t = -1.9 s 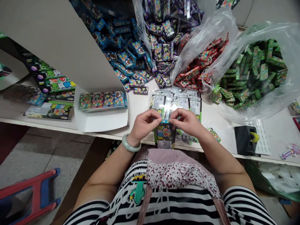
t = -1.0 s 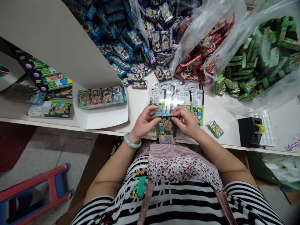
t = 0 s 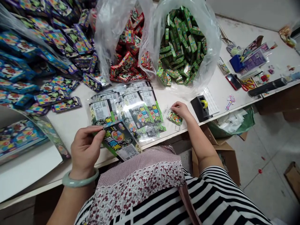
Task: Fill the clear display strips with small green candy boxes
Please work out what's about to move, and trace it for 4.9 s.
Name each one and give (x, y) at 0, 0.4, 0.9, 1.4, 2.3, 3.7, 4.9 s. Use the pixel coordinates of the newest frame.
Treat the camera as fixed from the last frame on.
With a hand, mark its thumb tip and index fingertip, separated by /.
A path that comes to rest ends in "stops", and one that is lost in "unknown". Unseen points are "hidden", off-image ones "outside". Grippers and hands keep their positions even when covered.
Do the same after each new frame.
black and green candy pouch: (120, 141) (123, 140) (130, 140) (133, 137) (17, 137) outside outside
black and green candy pouch: (103, 114) (103, 114) (103, 114) (103, 114) (103, 114) (97, 131) (115, 135)
left hand: (105, 132)/(99, 130) (104, 132)/(100, 130) (106, 134)/(106, 132) (110, 131)/(104, 131) outside (78, 132)/(82, 125) (97, 130)/(92, 118)
right hand: (171, 108)/(172, 108) (171, 106)/(175, 107) (109, 127)/(116, 127) (107, 126)/(112, 126) (125, 117)/(130, 115) (93, 118)/(100, 115) (120, 135)/(127, 131)

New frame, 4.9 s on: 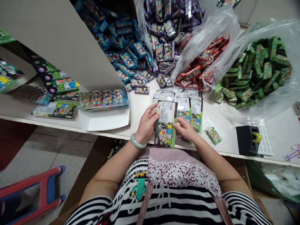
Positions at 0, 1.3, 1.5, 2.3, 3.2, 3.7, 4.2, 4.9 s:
black and green candy pouch: (165, 124) (166, 136) (166, 136) (168, 138) (164, 133) (170, 136) (169, 137) (166, 137)
left hand: (160, 114)/(157, 105) (162, 117)/(160, 116) (164, 116)/(160, 114) (164, 122)/(164, 121) (162, 118)/(161, 114) (169, 117)/(166, 117) (167, 116)/(165, 118) (165, 121)/(167, 116)
right hand: (170, 126)/(173, 125) (174, 119)/(178, 118) (172, 117)/(176, 115) (178, 123)/(178, 120) (214, 119)/(215, 121) (175, 119)/(179, 116) (167, 107)/(173, 102) (164, 120)/(165, 118)

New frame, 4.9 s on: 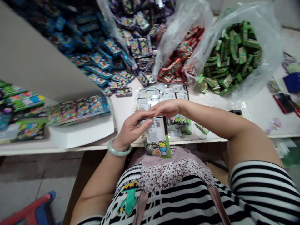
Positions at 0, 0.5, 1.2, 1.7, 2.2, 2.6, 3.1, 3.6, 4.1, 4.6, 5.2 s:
black and green candy pouch: (157, 137) (144, 114) stops
white sticker sheet: (200, 129) (200, 129) (201, 123) (203, 122) (210, 110) (209, 109) (208, 109) (209, 114) (208, 118) (206, 117) (205, 118)
left hand: (150, 122)/(152, 116) (137, 114)/(129, 105) (193, 119)/(194, 112) (197, 114)/(197, 108) (201, 103)/(196, 98) (202, 103)/(200, 97) (196, 103)/(197, 100) (197, 104)/(196, 104) (198, 106)/(194, 103) (197, 108)/(195, 105) (198, 106)/(193, 106)
right hand: (150, 121)/(151, 118) (213, 120)/(212, 119) (209, 128)/(211, 122) (213, 126)/(216, 121) (221, 108)/(220, 109) (222, 108)/(223, 105) (219, 113)/(218, 109) (222, 114)/(221, 115) (222, 112)/(221, 115) (215, 114)/(215, 115) (215, 114)/(215, 118)

